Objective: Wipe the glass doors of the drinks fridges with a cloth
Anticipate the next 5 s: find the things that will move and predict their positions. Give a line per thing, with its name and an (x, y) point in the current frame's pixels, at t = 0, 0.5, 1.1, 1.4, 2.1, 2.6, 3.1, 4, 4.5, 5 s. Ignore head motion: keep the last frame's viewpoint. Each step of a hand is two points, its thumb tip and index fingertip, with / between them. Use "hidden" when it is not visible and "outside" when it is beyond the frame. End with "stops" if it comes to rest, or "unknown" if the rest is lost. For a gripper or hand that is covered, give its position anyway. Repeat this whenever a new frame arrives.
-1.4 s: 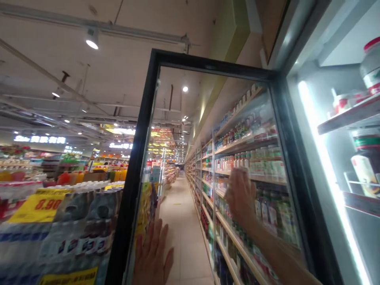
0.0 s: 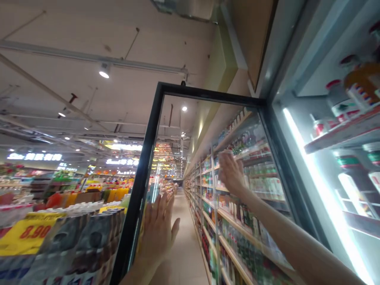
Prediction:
small pale cleaning cloth: (225, 158) (161, 149) (186, 143) (256, 155) (197, 162) (194, 158) (211, 207) (206, 220) (200, 240) (196, 255)
framed glass fridge door: (214, 206) (214, 199) (216, 198) (216, 196) (224, 205) (225, 197) (226, 200) (224, 202) (224, 206) (225, 208)
left hand: (177, 214)/(174, 194) (173, 207)/(175, 188) (176, 184)/(169, 167) (177, 185)/(169, 168) (206, 173)/(200, 160) (198, 175)/(197, 161) (199, 213)/(208, 198) (198, 227)/(208, 213) (189, 255)/(202, 239) (187, 276)/(197, 252)
right hand: (222, 172)/(219, 159) (161, 166)/(153, 153) (188, 156)/(183, 144) (243, 155)/(248, 145) (207, 183)/(208, 163) (223, 179)/(225, 163) (224, 181)/(223, 167) (225, 182)/(223, 168) (226, 181)/(223, 169) (226, 181)/(222, 171)

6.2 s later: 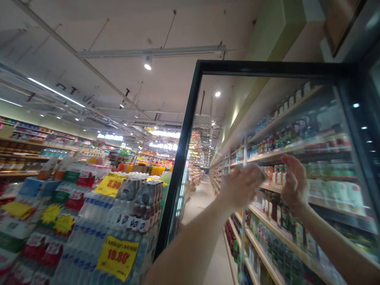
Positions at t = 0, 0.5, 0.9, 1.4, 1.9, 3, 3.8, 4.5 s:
small pale cleaning cloth: (255, 173) (239, 204) (227, 200) (214, 172) (312, 168) (359, 193) (233, 182) (286, 189)
framed glass fridge door: (264, 198) (265, 200) (264, 204) (260, 200) (260, 203) (261, 202) (263, 204) (262, 205)
left hand: (256, 195)/(263, 182) (225, 203)/(232, 187) (221, 212)/(226, 195) (210, 179)/(209, 160) (211, 185)/(203, 165) (210, 186)/(205, 169) (210, 189)/(206, 171) (208, 202)/(204, 183)
right hand: (290, 173)/(288, 157) (286, 174)/(284, 158) (284, 174)/(282, 159) (222, 174)/(220, 160) (295, 172)/(300, 159) (340, 186)/(355, 174) (241, 195)/(236, 177) (279, 203)/(278, 183)

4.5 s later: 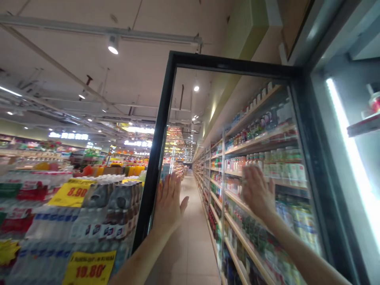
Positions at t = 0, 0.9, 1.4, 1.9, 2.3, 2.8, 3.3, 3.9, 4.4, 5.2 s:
small pale cleaning cloth: (251, 173) (224, 186) (187, 162) (217, 149) (265, 133) (251, 122) (184, 132) (180, 137) (216, 120) (224, 139)
framed glass fridge door: (232, 190) (237, 190) (184, 191) (234, 176) (237, 178) (235, 180) (227, 176) (230, 176) stops
left hand: (184, 195)/(180, 177) (184, 204)/(181, 186) (185, 205)/(179, 187) (189, 174)/(182, 160) (187, 174)/(182, 159) (185, 179)/(182, 163) (142, 202)/(150, 186) (156, 211)/(159, 191) (185, 169)/(182, 152) (190, 162)/(185, 147)
right hand: (246, 186)/(245, 169) (224, 195)/(225, 178) (179, 208)/(178, 185) (216, 162)/(212, 148) (253, 139)/(258, 126) (236, 125)/(241, 115) (177, 152)/(173, 139) (172, 153)/(169, 139) (211, 125)/(214, 114) (220, 155)/(218, 140)

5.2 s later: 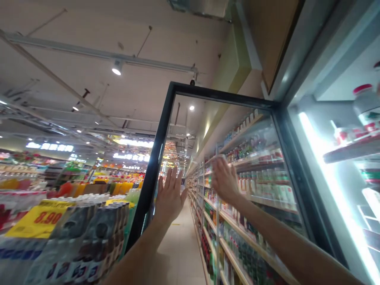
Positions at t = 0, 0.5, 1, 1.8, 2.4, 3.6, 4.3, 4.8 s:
small pale cleaning cloth: (218, 162) (239, 182) (262, 207) (226, 187) (207, 190) (293, 229) (199, 263) (228, 248)
framed glass fridge door: (224, 206) (225, 212) (228, 218) (230, 216) (231, 213) (223, 212) stops
left hand: (186, 187)/(182, 171) (182, 209)/(180, 191) (179, 237)/(176, 216) (172, 252)/(175, 230) outside/(170, 264) (177, 256)/(180, 234) stops
right hand: (216, 178)/(213, 163) (231, 196)/(233, 179) (248, 215)/(255, 198) (215, 203)/(215, 185) (202, 213)/(200, 195) (272, 234)/(281, 219) (212, 279)/(202, 258) (235, 268)/(229, 248)

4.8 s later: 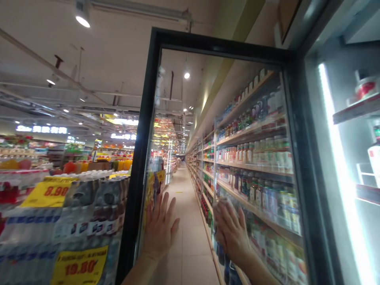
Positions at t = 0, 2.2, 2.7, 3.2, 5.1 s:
framed glass fridge door: (220, 178) hidden hidden outside outside

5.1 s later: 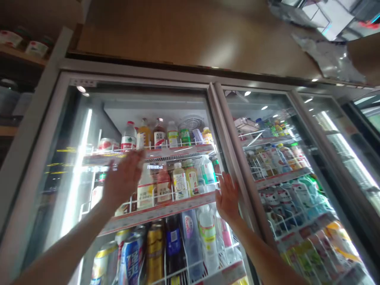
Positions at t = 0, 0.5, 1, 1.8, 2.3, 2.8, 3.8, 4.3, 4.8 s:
small pale cleaning cloth: hidden (201, 161) (123, 157) (199, 165) (189, 190) (153, 194) (153, 207) (111, 210) (143, 200)
right hand: (218, 190)/(219, 175) (219, 190)/(219, 176) (218, 191)/(219, 177) (218, 191)/(219, 176) (207, 188)/(209, 172) (175, 202)/(172, 185) (173, 226)/(169, 207) (120, 222)/(118, 203) (145, 216)/(141, 197)

